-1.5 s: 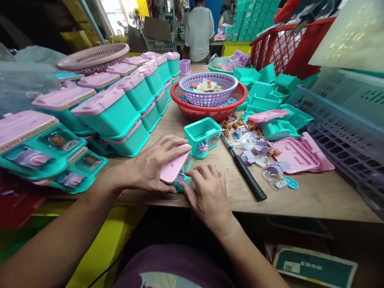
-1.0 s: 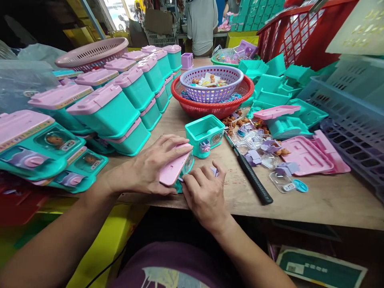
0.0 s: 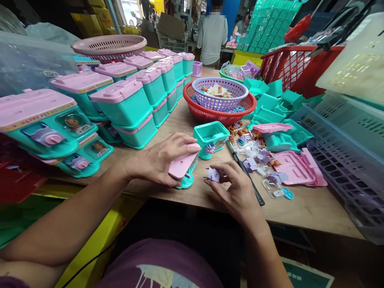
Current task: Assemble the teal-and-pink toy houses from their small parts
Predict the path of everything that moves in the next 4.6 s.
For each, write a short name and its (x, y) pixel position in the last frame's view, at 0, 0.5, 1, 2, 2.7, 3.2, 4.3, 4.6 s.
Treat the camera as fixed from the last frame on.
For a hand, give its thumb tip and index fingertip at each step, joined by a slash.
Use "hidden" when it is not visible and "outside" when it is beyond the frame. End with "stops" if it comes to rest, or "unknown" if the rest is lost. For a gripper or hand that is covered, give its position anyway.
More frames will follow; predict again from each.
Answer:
teal toy house with pink lid: (185, 166) (179, 164) (176, 167) (178, 171) (170, 169) (171, 170) (159, 186) (156, 184)
small purple plastic door piece: (213, 174) (195, 183) (191, 190) (190, 189) (189, 187) (183, 192) (152, 209) (158, 206)
left hand: (182, 182)/(205, 150) (182, 193)/(186, 142) (181, 196)/(184, 143) (185, 197)/(192, 150) (177, 183)/(187, 159) (170, 185)/(182, 158) (161, 216)/(171, 157) (172, 215)/(135, 157)
right hand: (208, 180)/(208, 170) (196, 189)/(199, 175) (196, 193)/(194, 184) (197, 194)/(191, 180) (188, 198)/(186, 182) (182, 202)/(180, 187) (172, 207)/(178, 180) (163, 207)/(154, 169)

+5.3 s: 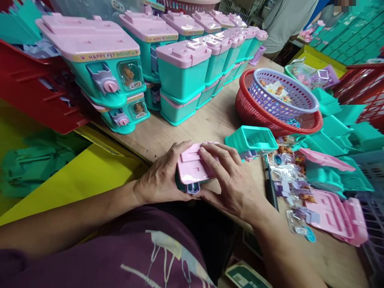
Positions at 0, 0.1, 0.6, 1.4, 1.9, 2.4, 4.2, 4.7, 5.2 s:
teal toy house with pink lid: (195, 168) (195, 168) (196, 170) (201, 169) (196, 164) (204, 145) (214, 135) stops
small purple plastic door piece: (193, 188) (193, 187) (193, 186) (195, 175) (190, 172) (199, 152) hidden (202, 148) (202, 148)
left hand: (199, 192)/(196, 140) (198, 197)/(194, 142) (194, 195)/(196, 142) (198, 185)/(215, 145) (196, 180)/(215, 141) (199, 156)/(215, 121) (261, 113)/(269, 115) (265, 112)/(268, 119) unknown
right hand: (197, 192)/(198, 151) (197, 191)/(198, 150) (197, 197)/(199, 152) (198, 184)/(202, 149) (196, 178)/(201, 145) (199, 160)/(210, 126) (286, 127)/(271, 123) (288, 119)/(275, 124) (278, 120)/(276, 125)

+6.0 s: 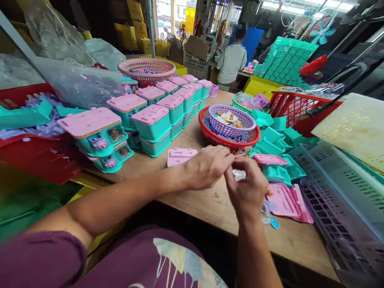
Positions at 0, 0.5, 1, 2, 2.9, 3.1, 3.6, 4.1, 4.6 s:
teal toy house with pink lid: (181, 157) (181, 157) (187, 165) (188, 167) (186, 172) (180, 174) (132, 166) (129, 164) (141, 172)
small purple plastic door piece: (175, 172) (175, 172) (186, 172) (188, 176) (179, 182) (176, 186) (142, 173) (138, 173) hidden
left hand: (224, 166)/(231, 161) (175, 181)/(168, 149) (186, 177)/(174, 149) (189, 182)/(175, 152) (184, 186)/(175, 154) (179, 187)/(167, 157) (143, 179)/(104, 163) (139, 179)/(103, 163) (133, 182)/(119, 161)
right hand: (228, 162)/(228, 160) (190, 189)/(189, 194) (193, 182)/(191, 181) (194, 183)/(190, 182) (185, 188)/(182, 188) (183, 188)/(182, 188) (139, 178)/(142, 169) (136, 180)/(137, 167) (147, 187)/(171, 164)

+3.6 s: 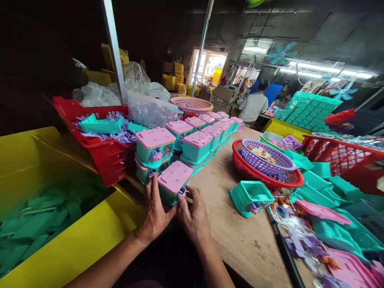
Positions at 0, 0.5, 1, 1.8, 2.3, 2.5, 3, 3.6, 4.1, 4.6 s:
teal toy house with pink lid: (175, 182) (172, 179) (185, 191) (174, 182) (173, 180) (174, 178) (174, 178) hidden hidden hidden
open teal toy house without lid: (252, 198) (252, 198) (252, 198) (252, 198) (252, 198) (252, 198) (243, 191) (256, 204) (274, 193) (274, 193)
left hand: (180, 199)/(155, 173) (176, 198)/(153, 173) (174, 199)/(169, 175) (161, 194)/(155, 180) (167, 202)/(163, 186) (171, 196)/(163, 180) (227, 210)/(230, 196) (269, 194)/(259, 189) outside unknown
right hand: (181, 196)/(182, 187) (176, 198)/(177, 185) (185, 210)/(213, 189) (184, 190)/(188, 170) unknown

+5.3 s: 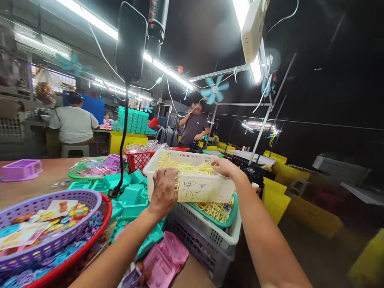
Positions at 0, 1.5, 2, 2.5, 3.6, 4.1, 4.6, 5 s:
white rectangular basket with handwriting: (191, 179) hidden (189, 179) (190, 181) (197, 189) stops
bunch of pale yellow plastic part frames: hidden hidden (191, 151) (179, 156) outside hidden hidden hidden
left hand: (175, 183)/(180, 174) (195, 175)/(193, 171) (194, 153)/(191, 149) (180, 158)/(181, 157) outside unknown

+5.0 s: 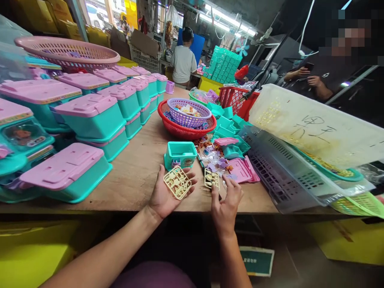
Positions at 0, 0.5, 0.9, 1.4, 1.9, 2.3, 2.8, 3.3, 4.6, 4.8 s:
bunch of pale yellow plastic part frames: (178, 182) (179, 184) (182, 187) (176, 186) (180, 186) (173, 185) (177, 186) (174, 104) (168, 91) (171, 90)
left hand: (164, 165)/(188, 169) (166, 164)/(189, 170) (170, 165)/(192, 173) (167, 165)/(189, 172) (173, 168)/(186, 170) (172, 171)/(183, 179) (175, 195)/(176, 178) (177, 111)/(183, 106) (173, 94)/(171, 91) (176, 93)/(175, 90)
right hand: (214, 187)/(221, 176) (211, 187)/(212, 178) (215, 182)/(214, 177) (183, 199)/(178, 188) (189, 200)/(194, 180) (171, 207)/(171, 189) (186, 196)/(182, 182) (182, 115)/(181, 94) (184, 86)/(186, 86) (179, 81)/(177, 88)

